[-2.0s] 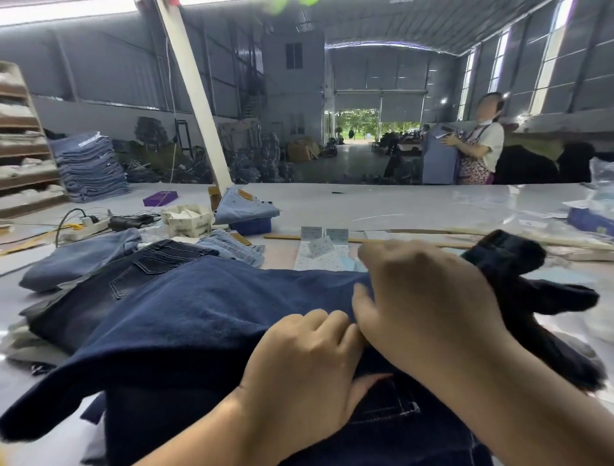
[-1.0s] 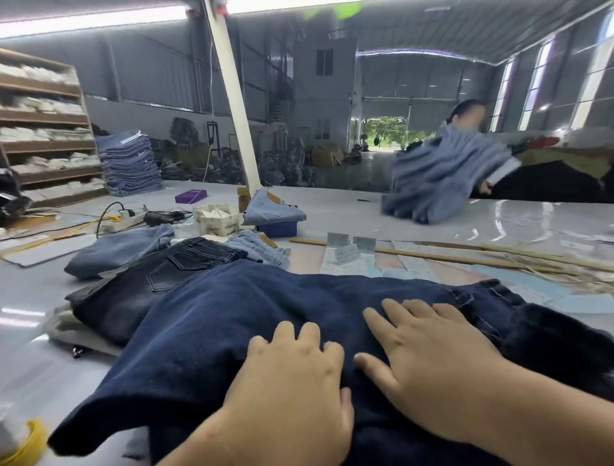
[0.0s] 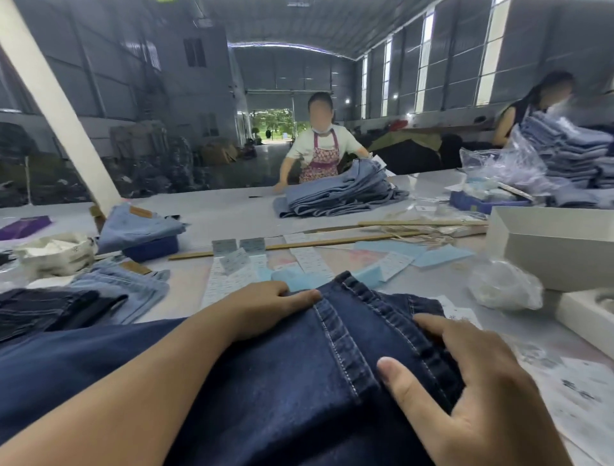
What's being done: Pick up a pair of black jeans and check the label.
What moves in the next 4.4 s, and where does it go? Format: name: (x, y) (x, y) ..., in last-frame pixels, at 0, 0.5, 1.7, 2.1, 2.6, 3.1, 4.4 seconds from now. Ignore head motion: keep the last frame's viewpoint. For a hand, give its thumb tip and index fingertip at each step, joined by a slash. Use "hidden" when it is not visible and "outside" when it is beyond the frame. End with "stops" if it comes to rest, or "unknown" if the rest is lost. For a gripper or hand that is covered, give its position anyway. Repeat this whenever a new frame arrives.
dark denim jeans: (269, 384) (271, 386) (286, 416) (311, 414) (308, 426) (293, 427) (296, 458)
left hand: (322, 289)/(293, 311) (328, 302)/(299, 306) (354, 300)/(344, 272) (379, 291)/(394, 301) (375, 289)/(370, 285) (345, 303)/(345, 318) (470, 421)/(381, 368)
right hand: (373, 363)/(392, 320) (392, 399)/(398, 361) (433, 359)/(440, 330) (445, 362)/(460, 337) (425, 345)/(449, 289) (411, 384)/(405, 350) (448, 403)/(488, 330)

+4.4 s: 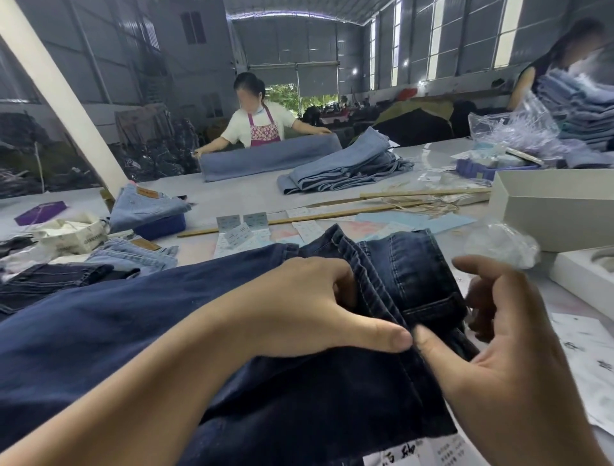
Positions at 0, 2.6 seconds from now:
dark denim jeans: (269, 375) (296, 326)
left hand: (416, 339)/(350, 307) (286, 255)/(266, 254)
right hand: (407, 333)/(442, 265) (362, 225)/(375, 249)

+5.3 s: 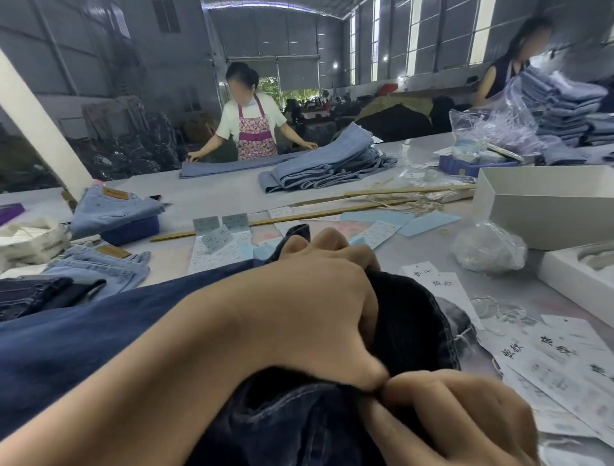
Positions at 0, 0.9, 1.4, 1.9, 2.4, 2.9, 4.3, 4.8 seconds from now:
dark denim jeans: hidden (280, 391) (289, 400) (305, 405) (301, 410) (296, 410) (239, 369) (246, 359)

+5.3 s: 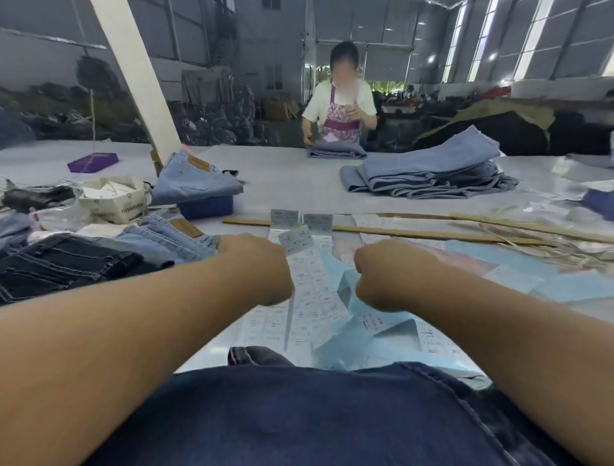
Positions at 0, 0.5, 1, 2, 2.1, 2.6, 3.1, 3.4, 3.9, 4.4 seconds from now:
blue-backed sticker strip: (369, 331) (354, 322) (355, 323) (355, 313) (357, 314) (352, 324) (340, 340) (340, 343) (338, 351) (336, 356)
left hand: (285, 276)/(269, 258) (285, 352)/(267, 326) (317, 353)/(301, 329) (313, 319)/(310, 333) (310, 334)/(320, 333) (307, 370)/(314, 349) (325, 345)/(316, 341) (337, 334)/(327, 340) (333, 339)/(325, 343) (332, 341)/(324, 340)
right hand: (361, 277)/(360, 279) (363, 368)/(342, 322) (349, 372)/(339, 336) (354, 354)/(326, 329) (354, 361)/(324, 341) (350, 368)/(337, 361) (349, 341)/(350, 338) (344, 352)/(344, 342) (336, 355)/(334, 347) (333, 343)/(327, 347)

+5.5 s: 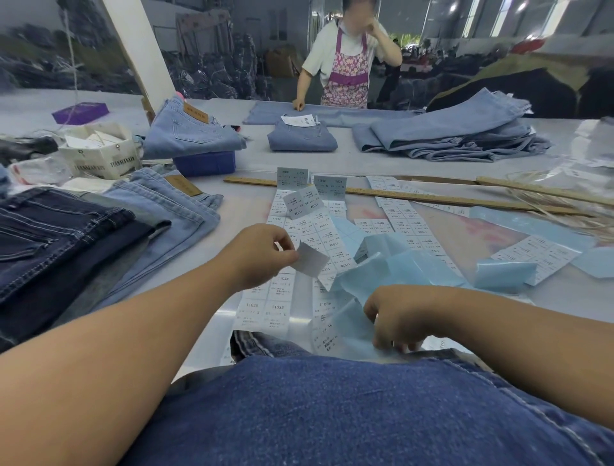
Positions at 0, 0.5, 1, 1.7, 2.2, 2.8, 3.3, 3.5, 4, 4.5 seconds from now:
blue-backed sticker strip: (365, 293) (401, 267) stops
small white size sticker: (310, 259) (394, 219) outside outside outside outside outside outside outside outside
left hand: (298, 253)/(292, 259) (371, 200)/(376, 207) outside outside outside outside outside outside outside outside
right hand: (383, 341)/(382, 339) (433, 228)/(417, 241) outside outside outside outside outside outside outside outside

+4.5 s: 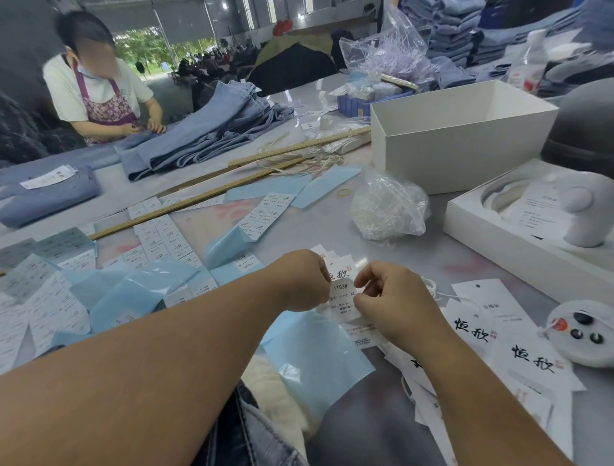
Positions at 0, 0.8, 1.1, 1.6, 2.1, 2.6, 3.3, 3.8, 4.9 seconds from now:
small white size sticker: (342, 299) (342, 303) (345, 305) (347, 306) (348, 303) (347, 299) (354, 288) (355, 286) (335, 292)
white hang tag with calligraphy: (355, 317) (355, 317) (355, 317) (356, 313) (355, 306) (350, 296) (356, 286) (359, 283) (341, 277)
left hand: (319, 286)/(327, 286) (307, 290)/(320, 278) (297, 294)/(301, 291) (332, 294)/(342, 287) (328, 287)/(331, 281) (326, 284)/(322, 281) (335, 274)/(330, 268) (329, 261)/(310, 249) (323, 266)/(339, 255)
right hand: (358, 297)/(354, 291) (348, 299)/(347, 279) (352, 303)/(351, 273) (348, 295)/(341, 289) (353, 292)/(370, 299) (357, 280)/(370, 302) (369, 274)/(376, 281) (372, 269)/(377, 266) (387, 302)/(376, 309)

